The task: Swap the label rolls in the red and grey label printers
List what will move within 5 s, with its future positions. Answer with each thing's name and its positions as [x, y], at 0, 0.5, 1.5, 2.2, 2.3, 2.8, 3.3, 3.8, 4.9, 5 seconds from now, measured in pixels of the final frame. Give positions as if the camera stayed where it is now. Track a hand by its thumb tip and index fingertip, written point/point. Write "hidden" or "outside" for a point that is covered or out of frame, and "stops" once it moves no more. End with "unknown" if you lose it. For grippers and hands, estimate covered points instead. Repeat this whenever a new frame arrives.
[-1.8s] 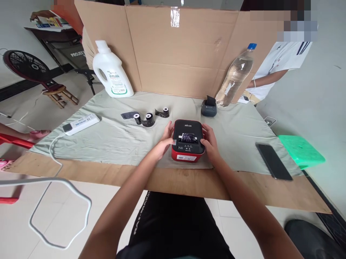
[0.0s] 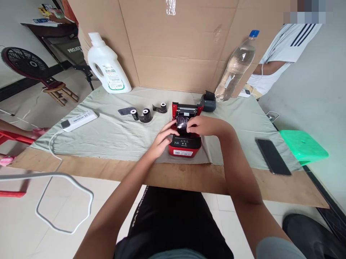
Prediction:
black label roll with patterned tail: [182, 123] [185, 134] [166, 125] [156, 112] [149, 114] [136, 128] stops
white label roll with dark tail: [134, 115] [134, 115] [134, 115] [134, 115] [134, 115] [132, 114] [134, 112] [164, 114] [188, 152] [187, 159]
left hand: [173, 137]/[179, 137] [178, 149]/[185, 146] [163, 131]/[162, 123] [159, 123]/[160, 122] [161, 124]/[161, 125] [168, 132]/[168, 131] [167, 132]/[167, 131] [161, 129]/[163, 125] [184, 157]/[188, 147] [183, 166]/[181, 140]
right hand: [188, 133]/[193, 135] [187, 129]/[187, 135] [165, 131]/[164, 128] [155, 115]/[153, 111] [148, 117]/[147, 114] [130, 117]/[133, 116] [136, 113]/[132, 113] [168, 120]/[175, 114] [202, 158]/[190, 152] [204, 157]/[193, 151]

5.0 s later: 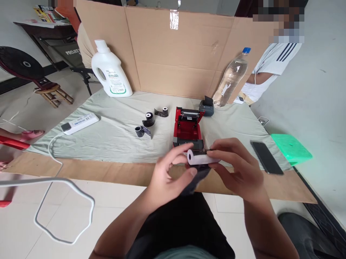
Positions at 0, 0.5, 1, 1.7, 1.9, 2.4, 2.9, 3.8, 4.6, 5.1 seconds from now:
red and black label printer: [188, 134] [188, 134] [188, 134] [189, 133] [190, 136] [189, 136] [189, 138] [189, 137] [188, 101] [187, 104]
white label roll with dark tail: [201, 158] [188, 131] [186, 134] [188, 134] [188, 134] hidden hidden hidden hidden hidden
left hand: [194, 165]/[191, 142] [184, 155]/[189, 147] [183, 148]/[188, 143] [186, 150]/[192, 148] [185, 151]/[191, 148] [184, 151]/[191, 149] [184, 149]/[181, 133] [184, 152]/[174, 133] [185, 107]/[181, 99] [190, 126]/[184, 113]
right hand: [211, 157]/[204, 151] [191, 130]/[188, 130] [191, 134]/[189, 135] [200, 115]/[201, 109] [202, 121]/[201, 119] [199, 133]/[201, 121] [198, 134]/[199, 122] [193, 147]/[198, 130] unknown

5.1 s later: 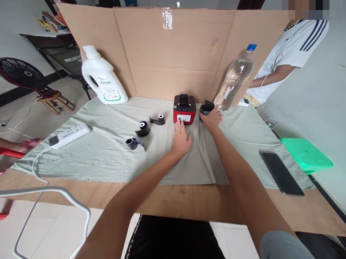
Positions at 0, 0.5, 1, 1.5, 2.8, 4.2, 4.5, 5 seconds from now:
small grey label printer: [207, 110] [205, 131] [192, 151] [189, 155] [196, 157] stops
left hand: [189, 136]/[182, 121] [197, 153]/[197, 143] [197, 190]/[200, 194] [178, 152]/[182, 148] [182, 161]/[184, 147] [177, 154]/[183, 143] [178, 156]/[183, 145] [177, 158]/[182, 147]
right hand: [200, 113]/[214, 107] [199, 138]/[217, 123] [184, 157]/[203, 138] [184, 161]/[201, 140] [190, 169]/[202, 141] [191, 167]/[200, 136] stops

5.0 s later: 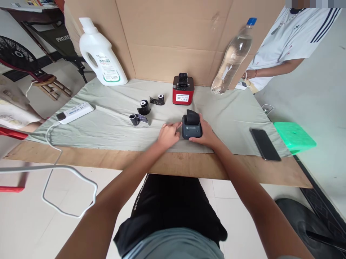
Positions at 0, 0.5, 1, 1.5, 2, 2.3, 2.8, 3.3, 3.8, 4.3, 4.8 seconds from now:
left hand: [176, 132]/[181, 124] [177, 131]/[182, 122] [178, 131]/[182, 122] [182, 125]/[181, 127] [182, 126]/[181, 127] [181, 124]/[181, 126] [183, 120]/[187, 112] [184, 113]/[185, 114] [182, 116]/[182, 111] [185, 119]/[185, 117] [184, 112]/[183, 114]
right hand: [188, 140]/[198, 112] [191, 135]/[199, 113] [192, 134]/[199, 114] [192, 134]/[199, 114] [191, 134]/[199, 114] [192, 134]/[199, 114] [192, 134]/[199, 114] [190, 135]/[196, 116] [200, 126]/[197, 119] [193, 118]/[191, 121] [194, 119]/[193, 116]

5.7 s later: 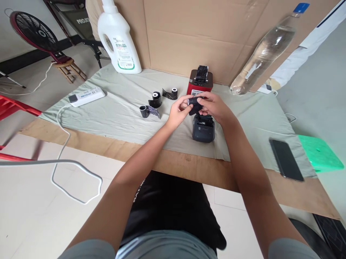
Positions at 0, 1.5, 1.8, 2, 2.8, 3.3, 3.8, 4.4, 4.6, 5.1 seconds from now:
small grey label printer: [203, 129] [203, 129] [203, 129] [203, 129] [203, 127] [203, 129] [204, 128] [211, 118] [224, 98] [220, 89]
black label roll with patterned tail: [144, 112] [146, 105] [196, 104] [210, 115] [206, 120] [206, 121] [206, 122] hidden hidden hidden
black label roll with white core: [195, 102] hidden [167, 101] stops
left hand: [196, 103]/[194, 97] [193, 115]/[193, 114] [194, 112]/[193, 109] [191, 114]/[193, 113] [203, 125]/[204, 126] [204, 126]/[206, 127] [198, 121]/[203, 108] [194, 120]/[198, 109] [200, 128]/[204, 120] [199, 122]/[200, 111]
right hand: [193, 100]/[195, 99] [146, 107]/[142, 105] [197, 109]/[200, 103] [212, 119]/[214, 114] [208, 117]/[214, 111] [210, 124]/[212, 120] [212, 125]/[216, 113] [201, 127]/[228, 107] [212, 109]/[239, 92] [210, 95]/[226, 84]

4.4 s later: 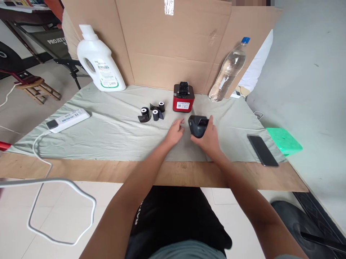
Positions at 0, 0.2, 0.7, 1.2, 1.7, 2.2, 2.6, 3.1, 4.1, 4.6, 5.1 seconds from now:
red and black label printer: [183, 99] [183, 99] [183, 99] [184, 98] [189, 126] [190, 128] [189, 128] [189, 127] [190, 127] [191, 129] [191, 129]
small grey label printer: [198, 126] [205, 107] [200, 99] [205, 102] stops
white label roll with dark tail: hidden hidden hidden hidden hidden hidden hidden hidden [189, 125] [186, 126] [185, 118]
left hand: [183, 128]/[185, 118] [190, 135]/[191, 127] [188, 130]/[187, 120] [182, 102]/[180, 95] [180, 136]/[177, 125] [178, 139]/[178, 126] [175, 141]/[181, 128] [173, 141]/[180, 129] [180, 141]/[185, 133] [181, 144]/[187, 137] [171, 131]/[171, 125]
right hand: [191, 134]/[210, 114] [197, 117]/[216, 100] [193, 105]/[205, 94] [184, 107]/[193, 95] [189, 139]/[200, 124] [191, 141]/[202, 125] [192, 139]/[196, 128] [192, 139]/[195, 125] [193, 117]/[201, 120] [190, 127]/[191, 126] [188, 122]/[183, 120]

